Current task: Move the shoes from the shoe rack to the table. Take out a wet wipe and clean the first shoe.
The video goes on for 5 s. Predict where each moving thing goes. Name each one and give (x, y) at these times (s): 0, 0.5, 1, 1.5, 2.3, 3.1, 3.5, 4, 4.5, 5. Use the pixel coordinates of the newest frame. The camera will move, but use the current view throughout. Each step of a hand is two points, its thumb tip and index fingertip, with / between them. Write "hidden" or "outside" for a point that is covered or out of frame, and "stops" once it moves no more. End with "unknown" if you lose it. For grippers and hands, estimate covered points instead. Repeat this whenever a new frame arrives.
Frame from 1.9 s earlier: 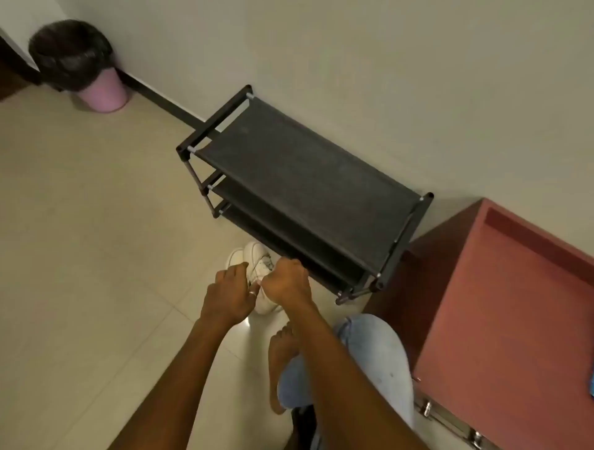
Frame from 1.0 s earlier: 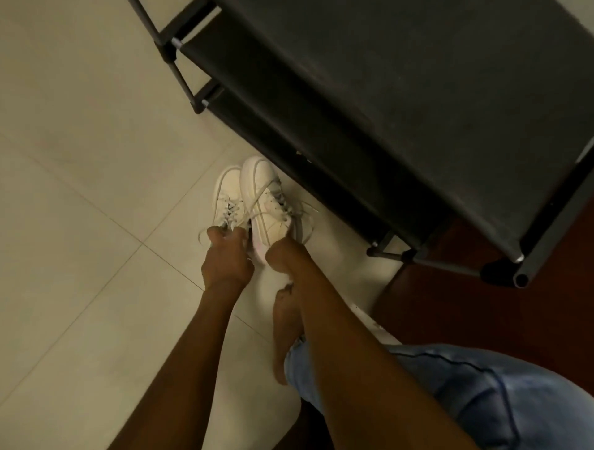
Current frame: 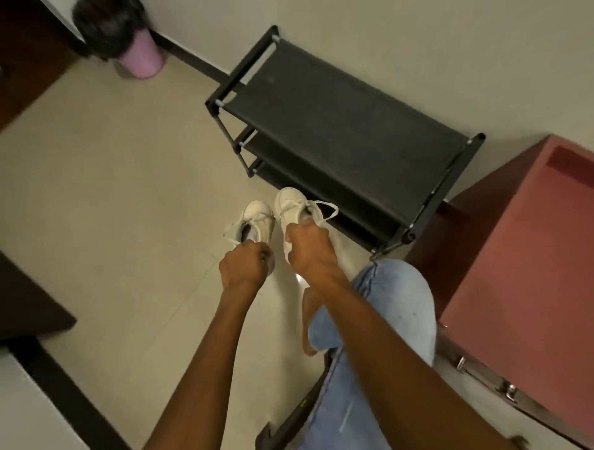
cream sneaker with pink heel: (255, 228) (304, 161) outside outside outside (574, 273) (564, 229) (547, 229) stops
cream sneaker with pink heel: (295, 221) (396, 153) outside outside outside outside outside outside outside outside
left hand: (258, 256)/(271, 249) (296, 224)/(312, 203) outside (572, 411)/(570, 403) (534, 426)/(563, 388) (529, 312)/(536, 299) (527, 275)/(543, 254) (535, 423)/(582, 395) (518, 404)/(551, 397) (513, 404)/(530, 390)
right hand: (294, 240)/(291, 229) (398, 255)/(376, 210) outside outside outside outside/(590, 442) outside/(573, 431) outside/(584, 416) outside (583, 432)/outside

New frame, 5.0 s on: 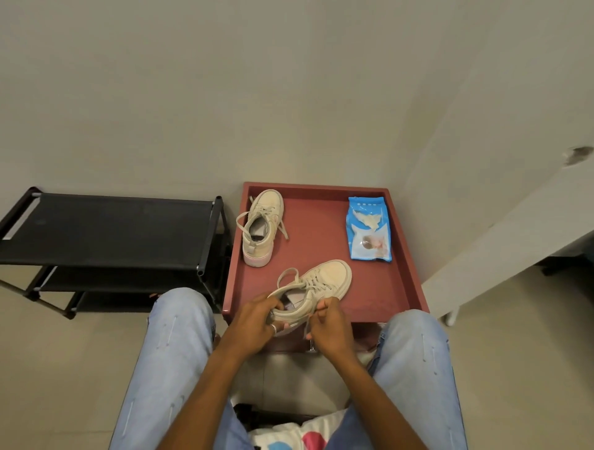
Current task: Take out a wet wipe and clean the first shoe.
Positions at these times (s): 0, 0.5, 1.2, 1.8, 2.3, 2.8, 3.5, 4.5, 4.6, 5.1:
white wet wipe: (368, 220) (368, 220) (368, 220) (368, 220) (365, 218) (368, 215) (346, 248) (343, 267) (343, 268) (328, 280)
left hand: (283, 329)/(283, 312) (282, 322)/(282, 313) (292, 324)/(287, 307) (291, 316)/(281, 311) (286, 309)/(282, 301) (290, 308)/(284, 299) (293, 310)/(287, 302) (290, 306)/(286, 300) (290, 303)/(285, 300) (276, 281)/(280, 287)
right hand: (316, 315)/(317, 312) (312, 295)/(312, 281) (283, 255)/(286, 229) (367, 244)/(369, 240) (373, 233)/(376, 217) (371, 235)/(379, 219) (361, 254)/(355, 245) (343, 267)/(342, 269) (344, 269)/(343, 269) (336, 287)/(334, 274)

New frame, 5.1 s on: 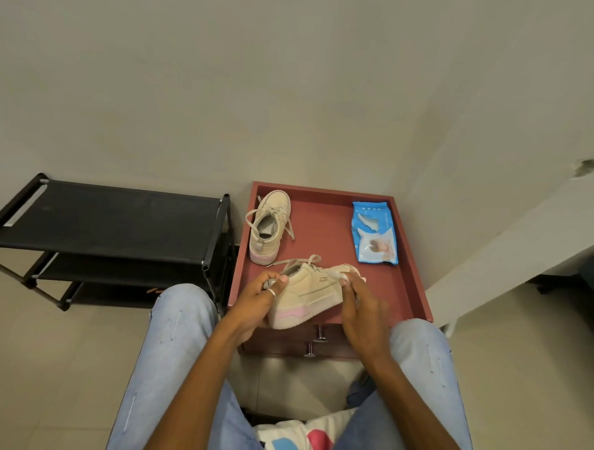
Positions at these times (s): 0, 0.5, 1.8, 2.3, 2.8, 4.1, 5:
cream sneaker with pink heel: (310, 292) (318, 284) (316, 279) (312, 283) (313, 283) (314, 282) (302, 294)
white wet wipe: (338, 277) (291, 287) (288, 270) (305, 268) (298, 270) (293, 270) (316, 281)
left hand: (286, 276)/(288, 283) (273, 279)/(284, 273) (251, 259)/(283, 275) (252, 259)/(283, 280) (252, 260)/(281, 280) (265, 255)/(278, 277) (290, 279)/(273, 287)
right hand: (345, 285)/(343, 272) (287, 323)/(281, 296) (299, 301)/(288, 277) (309, 293)/(301, 271) (304, 300)/(295, 277) (300, 302)/(288, 280) (322, 308)/(311, 288)

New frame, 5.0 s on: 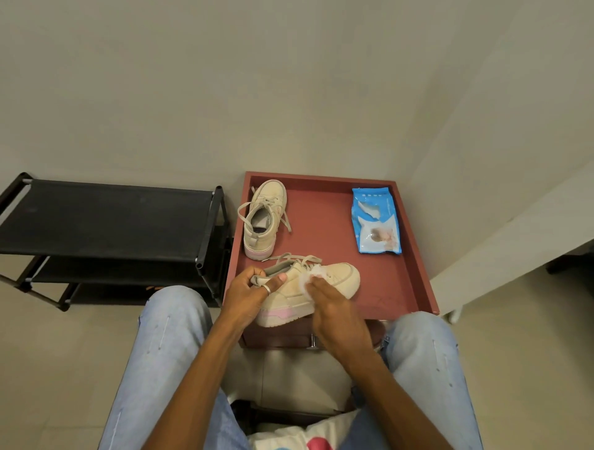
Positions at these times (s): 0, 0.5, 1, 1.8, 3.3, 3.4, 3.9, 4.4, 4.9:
cream sneaker with pink heel: (300, 292) (299, 293) (307, 294) (304, 296) (308, 279) (308, 277) (308, 278) (302, 284) (300, 287)
white wet wipe: (314, 279) (314, 285) (348, 276) (327, 272) hidden (265, 299) (263, 290) (317, 268) (328, 268)
left hand: (285, 277)/(268, 286) (286, 276)/(271, 285) (293, 285)/(275, 288) (294, 291)/(275, 291) (258, 259)/(279, 283) (258, 258)/(281, 283) (255, 257)/(279, 281) (261, 253)/(277, 273) (284, 273)/(270, 284)
right hand: (321, 306)/(309, 285) (314, 292)/(319, 287) (363, 288)/(355, 286) (341, 285)/(331, 278) (261, 320)/(255, 303) (270, 316)/(265, 294) (261, 322)/(256, 305) (327, 287)/(320, 276) (333, 289)/(328, 278)

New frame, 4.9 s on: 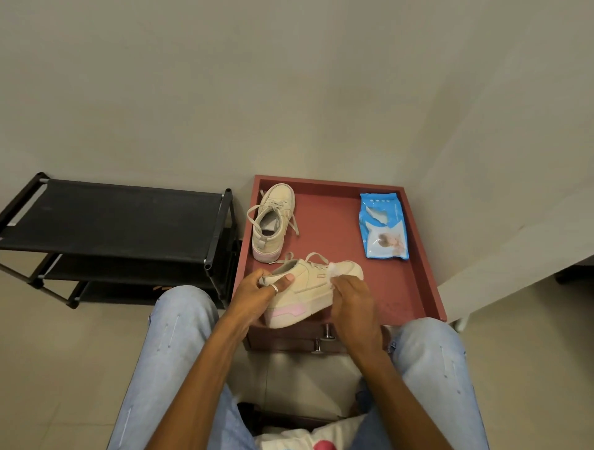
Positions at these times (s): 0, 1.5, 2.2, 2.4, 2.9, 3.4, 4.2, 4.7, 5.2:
white wet wipe: (336, 272) (349, 270) (352, 272) (355, 271) (287, 275) (262, 294) (261, 294) (290, 290) (321, 283)
left hand: (292, 276)/(278, 286) (280, 255)/(273, 253) (273, 252)/(278, 257) (271, 252)/(276, 257) (271, 253)/(279, 264) (276, 262)/(284, 277) (272, 264)/(282, 278) (268, 266)/(278, 275) (267, 266)/(275, 275)
right hand: (340, 293)/(335, 282) (360, 281)/(350, 271) (364, 275)/(351, 269) (365, 276)/(356, 271) (285, 316)/(282, 284) (264, 325)/(255, 310) (257, 323)/(247, 310) (296, 319)/(284, 301) (328, 309)/(322, 288)

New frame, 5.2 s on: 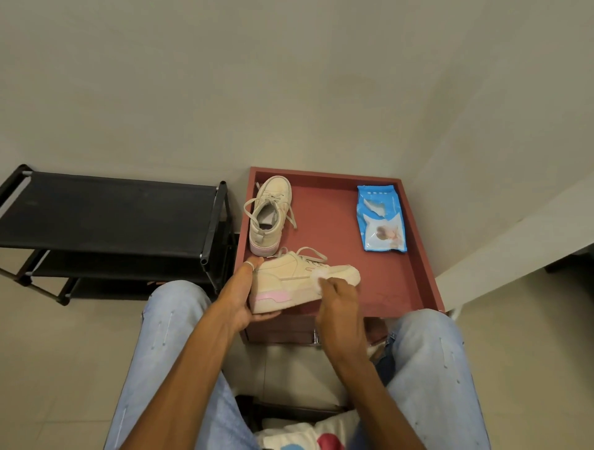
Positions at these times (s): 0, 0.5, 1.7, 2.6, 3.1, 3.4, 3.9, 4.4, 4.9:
white wet wipe: (320, 276) (349, 275) (354, 275) (358, 277) (359, 282) (358, 280) (357, 283) (357, 280) (311, 283)
right hand: (328, 303)/(322, 282) (360, 291)/(354, 276) (357, 288)/(354, 277) (365, 283)/(355, 272) (368, 292)/(356, 279) (369, 291)/(356, 278) (362, 283)/(346, 283) (367, 291)/(357, 279) (307, 302)/(301, 286)

